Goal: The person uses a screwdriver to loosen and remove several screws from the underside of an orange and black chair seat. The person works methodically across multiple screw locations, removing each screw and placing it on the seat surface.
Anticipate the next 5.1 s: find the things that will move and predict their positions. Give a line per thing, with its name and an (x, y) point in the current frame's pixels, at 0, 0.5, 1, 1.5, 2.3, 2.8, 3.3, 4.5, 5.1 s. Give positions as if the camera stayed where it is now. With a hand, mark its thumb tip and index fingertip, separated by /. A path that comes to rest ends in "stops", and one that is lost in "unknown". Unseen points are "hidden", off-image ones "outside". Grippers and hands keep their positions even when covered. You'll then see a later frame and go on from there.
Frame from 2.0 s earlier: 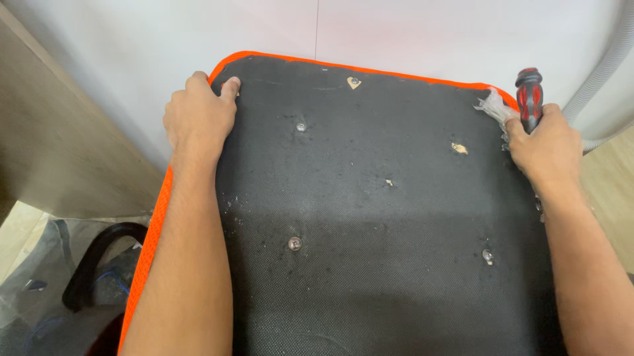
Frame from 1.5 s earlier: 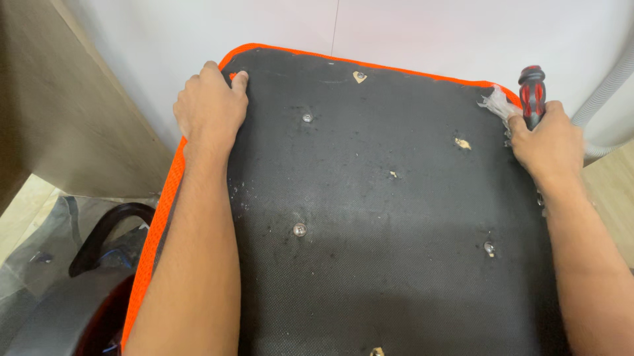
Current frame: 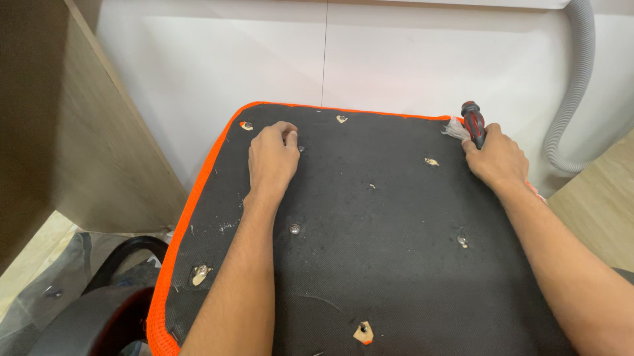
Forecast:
orange and black chair seat: (371, 208) (363, 212) (365, 217) (377, 225) (380, 235) (370, 226) (361, 212) stops
red and black screwdriver: (475, 131) (470, 135) (471, 148) (471, 151) (476, 150) (480, 149) (440, 137) (431, 137) (387, 107)
left hand: (291, 133)/(292, 131) (227, 143)/(205, 158) (235, 148)/(216, 166) (233, 161)/(211, 171) (243, 155)/(231, 165) (232, 157)/(211, 164) (256, 156)/(245, 154) (303, 150)/(306, 146) (280, 151)/(287, 130)
right hand: (465, 144)/(487, 138) (460, 147)/(483, 139) (466, 164)/(483, 157) (467, 166)/(482, 157) (513, 175)/(523, 182) (481, 166)/(488, 155) (430, 145)/(443, 147) (424, 126)/(421, 135) (372, 115)/(387, 100)

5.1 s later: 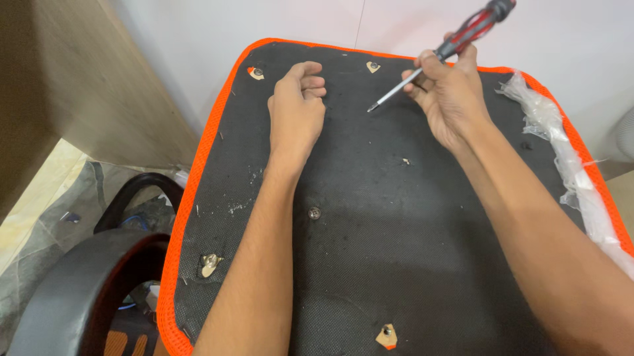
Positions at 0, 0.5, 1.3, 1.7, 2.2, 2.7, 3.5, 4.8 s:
red and black screwdriver: (448, 49) (376, 34) (355, 25) (341, 20) (338, 6) (326, 6) (338, 0) (337, 4)
left hand: (304, 94)/(315, 67) (290, 89)/(302, 73) (289, 91)/(303, 69) (302, 82)/(320, 66) (313, 78)/(321, 72) (316, 76)/(323, 72) (317, 78)/(322, 70) (317, 81)/(319, 78)
right hand: (427, 57)/(449, 38) (358, 46)/outside (342, 38)/outside (329, 34)/outside (318, 10)/outside (317, 12)/(312, 16) outside/(319, 11) (329, 0)/(320, 11)

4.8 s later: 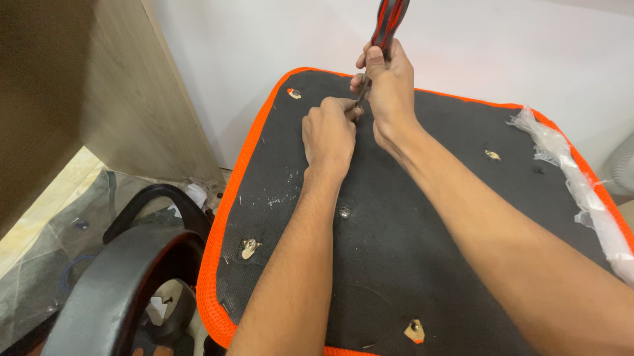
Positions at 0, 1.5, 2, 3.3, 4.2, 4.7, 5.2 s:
red and black screwdriver: (378, 47) (357, 54) (377, 54) (375, 65) (362, 86) (372, 63) (369, 59)
left hand: (353, 109)/(354, 107) (355, 103)/(360, 102) (358, 105)/(357, 102) (352, 108)/(363, 113) (294, 112)/(260, 117) (345, 101)/(330, 79) (361, 102)/(366, 98)
right hand: (372, 45)/(362, 53) (367, 40)/(351, 38) (388, 40)/(368, 45) (376, 36)/(375, 53) (368, 17)/(380, 53) (381, 12)/(372, 31) (375, 29)/(368, 38)

